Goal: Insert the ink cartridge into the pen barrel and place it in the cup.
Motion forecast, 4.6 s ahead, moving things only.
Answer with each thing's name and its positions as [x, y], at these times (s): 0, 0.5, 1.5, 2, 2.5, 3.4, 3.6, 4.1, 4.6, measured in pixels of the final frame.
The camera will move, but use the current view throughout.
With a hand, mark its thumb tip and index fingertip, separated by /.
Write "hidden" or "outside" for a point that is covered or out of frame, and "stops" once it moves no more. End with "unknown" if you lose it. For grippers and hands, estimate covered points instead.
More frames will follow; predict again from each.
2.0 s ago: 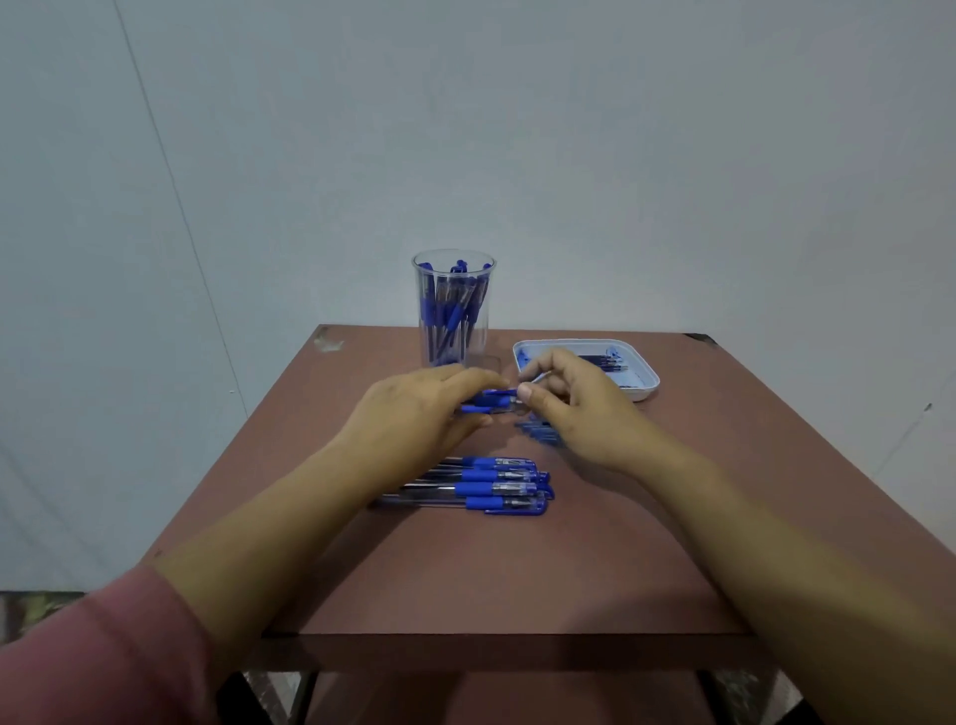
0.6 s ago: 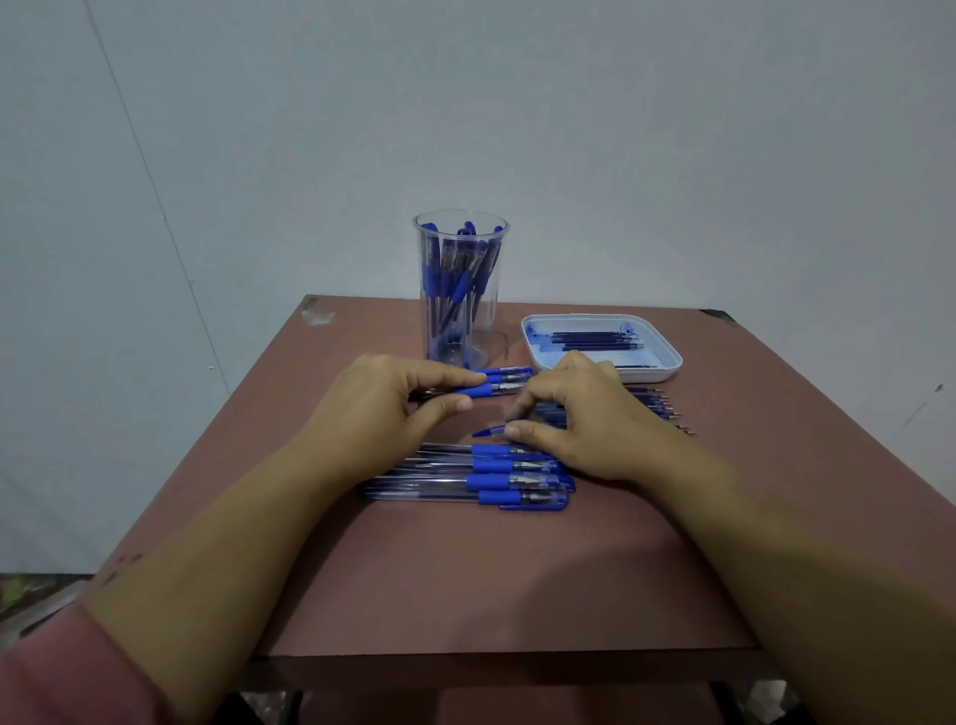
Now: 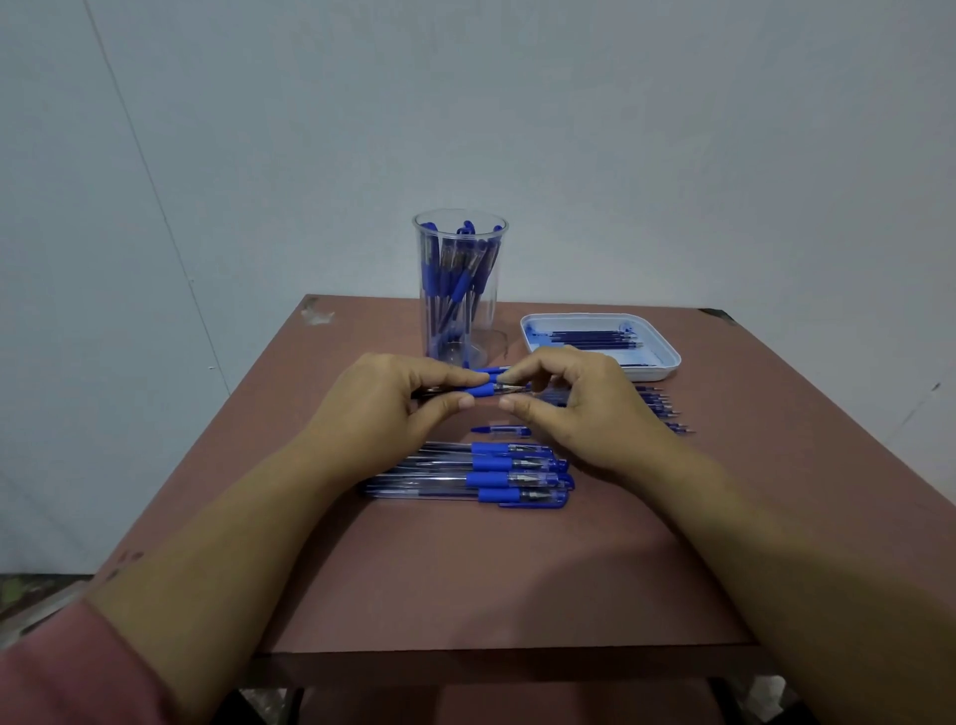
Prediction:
clear pen with blue grip: [445, 392] [444, 390] [444, 392] [431, 391] [440, 392] [441, 394] [425, 385] stops
small metal pen tip: [508, 389] [504, 386] [504, 391] [516, 414] stops
blue ink cartridge: hidden hidden hidden [485, 387] [498, 388] [516, 389] [568, 379] [597, 388] [593, 390]
left hand: [471, 396]/[487, 370] [471, 397]/[486, 368] [471, 400]/[488, 370] [449, 393]/[466, 367] [466, 400]/[481, 371] [465, 402]/[482, 376] [451, 390]/[468, 363] stops
right hand: [500, 402]/[498, 382] [505, 381]/[502, 387] [503, 393]/[494, 382] [518, 407]/[498, 405] [505, 392]/[491, 373] [544, 391]/[527, 375] [589, 378]/[573, 370] [602, 369]/[580, 363] [583, 365]/[574, 353]

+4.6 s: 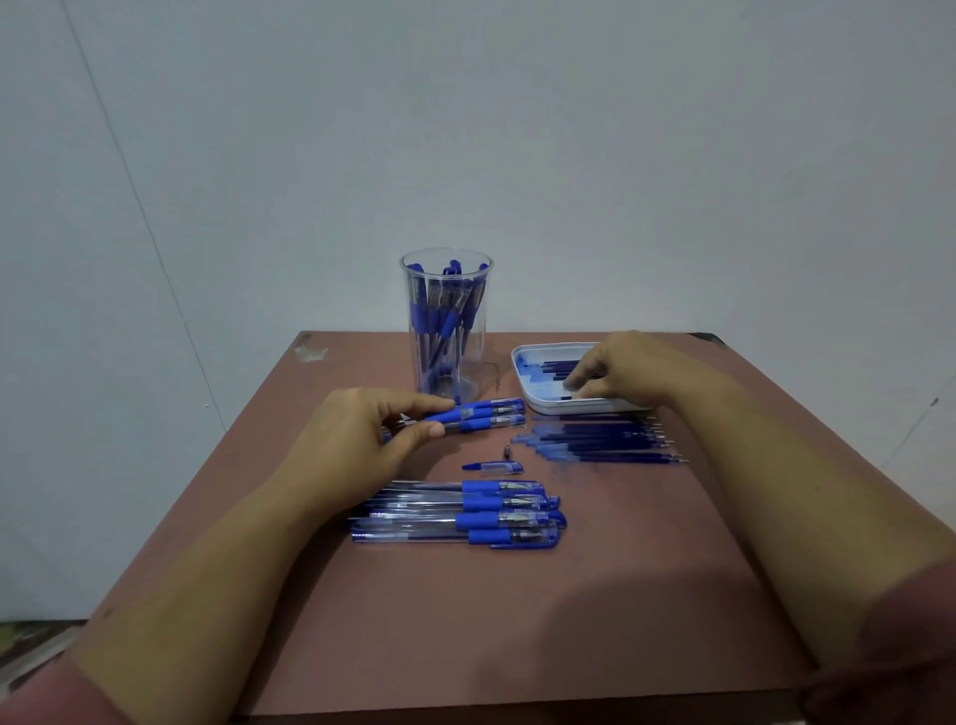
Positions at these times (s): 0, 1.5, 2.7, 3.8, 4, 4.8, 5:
clear pen with blue grip: [415, 420] [417, 415] [426, 435] stops
small metal pen tip: [506, 453] [506, 453] [506, 453] [506, 453] [506, 453] [509, 420] [496, 427]
blue ink cartridge: [589, 383] [549, 411] [522, 430] [493, 429] [487, 428] [483, 420] hidden
left hand: [439, 427]/[454, 399] [441, 421]/[456, 390] [450, 443]/[467, 416] stops
right hand: [575, 396]/[565, 383] [535, 420]/[522, 409] [505, 443]/[487, 413] [511, 428]/[491, 416] [516, 425]/[479, 391] [514, 425]/[505, 417] [499, 433]/[492, 418]

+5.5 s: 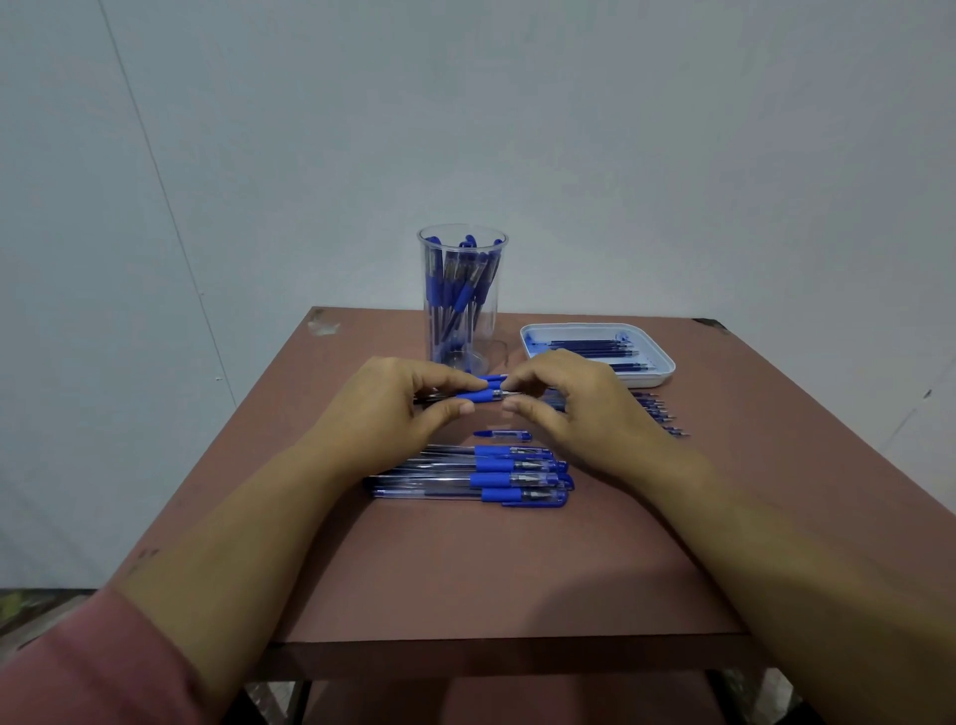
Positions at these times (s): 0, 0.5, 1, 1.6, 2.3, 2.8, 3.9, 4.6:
clear pen with blue grip: [445, 398] [444, 397] [446, 402] [430, 387] [449, 393] [486, 371] [462, 277] hidden
clear pen cap with blue clip: [503, 433] [503, 433] [503, 433] [516, 406] [501, 390] [539, 358] [478, 220] hidden
small metal pen tip: [503, 395] [505, 394] [504, 399] [487, 380] hidden hidden hidden hidden
left hand: [469, 404]/[487, 380] [469, 405]/[486, 379] [471, 409]/[487, 382] [454, 394]/[466, 368] [467, 399]/[481, 374] [492, 432]/[475, 342] [470, 496]/[467, 424] [467, 494]/[465, 425]
right hand: [503, 398]/[501, 387] [502, 405]/[497, 365] [505, 387]/[503, 390] [511, 409]/[509, 399] [511, 390]/[507, 374] [534, 365]/[528, 351] [483, 220]/[479, 207] [502, 381]/[492, 368]

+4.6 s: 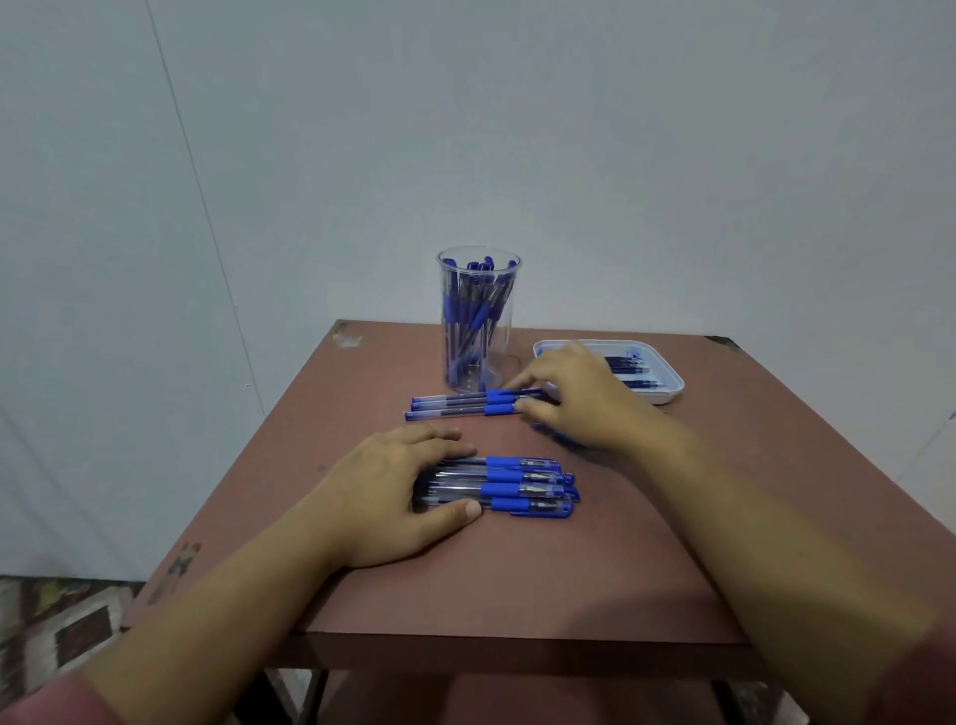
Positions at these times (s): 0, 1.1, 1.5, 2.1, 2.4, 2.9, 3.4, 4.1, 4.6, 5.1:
clear pen with blue grip: [472, 411] [478, 408] [469, 414] [455, 412] [450, 413] [454, 413] [452, 408] [455, 409] [446, 406] [441, 406]
clear pen cap with blue clip: hidden [526, 402] [515, 407] [516, 428] [514, 448] stops
small metal pen tip: hidden hidden hidden [507, 406] [502, 408] [509, 408] [506, 406] [507, 407] [526, 399] [524, 434]
left hand: [478, 502]/[478, 437] [497, 421]/[512, 394] [480, 415]/[508, 396] [477, 415]/[492, 387] [472, 419]/[485, 390] [478, 421]/[493, 393] [477, 417]/[491, 390] [479, 419]/[493, 391] [470, 413]/[483, 387] [466, 414]/[480, 387]
right hand: [514, 396]/[504, 383] [527, 407]/[528, 394] [522, 407]/[515, 401] [524, 428]/[521, 418] [522, 429]/[510, 423] [503, 416]/[498, 400] [502, 413]/[505, 395] [502, 409]/[503, 400] [522, 404]/[515, 390] [533, 398]/[517, 394]

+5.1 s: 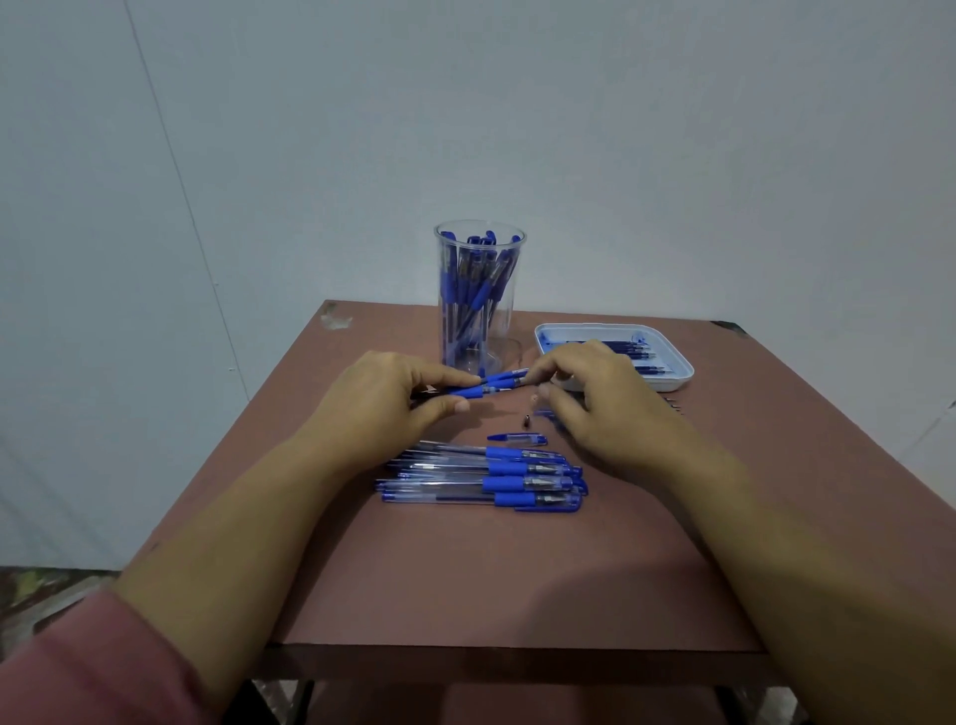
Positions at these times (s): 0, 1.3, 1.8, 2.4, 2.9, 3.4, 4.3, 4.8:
blue ink cartridge: [499, 389] [536, 397] [585, 402] [593, 400] [593, 400] hidden hidden hidden
blue ink cartridge: hidden hidden hidden [603, 372] [602, 371] [565, 365] [544, 398] [542, 401]
right hand: [538, 385]/[521, 381] [527, 399]/[509, 381] [587, 402]/[571, 398] [605, 361]/[594, 353] [598, 372]/[599, 369] [563, 369]/[564, 369] [545, 405]/[541, 397] [542, 408]/[537, 403]

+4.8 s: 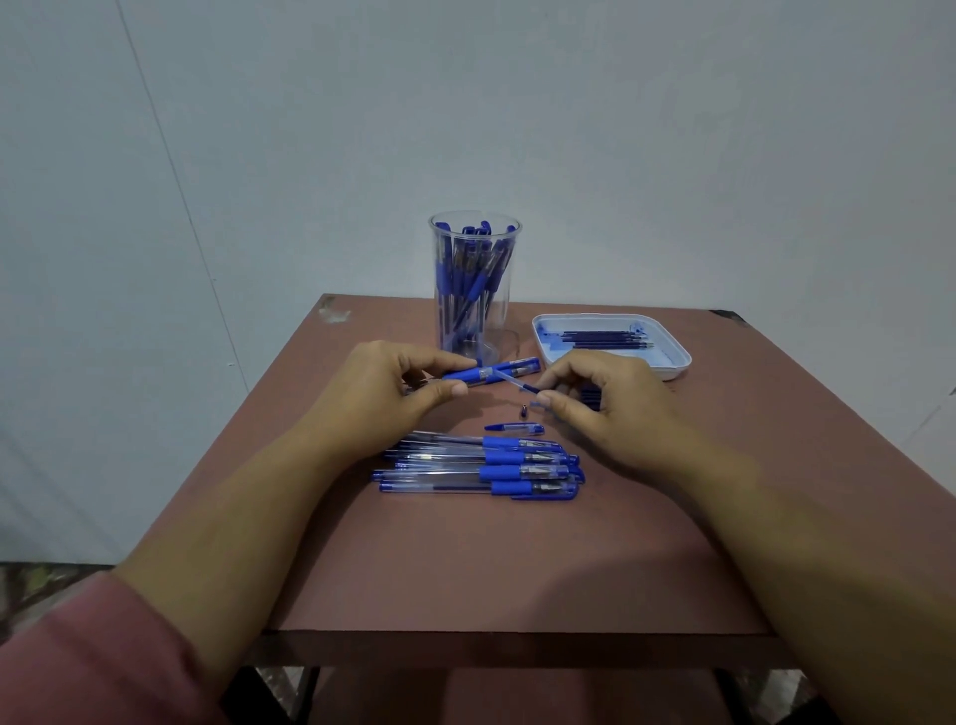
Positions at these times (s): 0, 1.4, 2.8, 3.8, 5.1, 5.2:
clear pen cap with blue clip: [514, 428] [514, 428] [514, 428] [514, 428] [521, 372] [518, 374]
small metal pen tip: [524, 413] [524, 413] [501, 389] [502, 390] [495, 380] [496, 382]
blue ink cartridge: [538, 390] [513, 389] hidden hidden hidden hidden
left hand: [464, 388]/[480, 360] [468, 403]/[484, 376] [474, 403]/[490, 376] [475, 402]/[488, 374] [462, 394]/[476, 365] [463, 396]/[477, 368]
right hand: [538, 398]/[533, 392] [527, 388]/[521, 372] [504, 395]/[498, 383] [503, 393]/[497, 376] [535, 384]/[528, 370] [530, 383]/[523, 370]

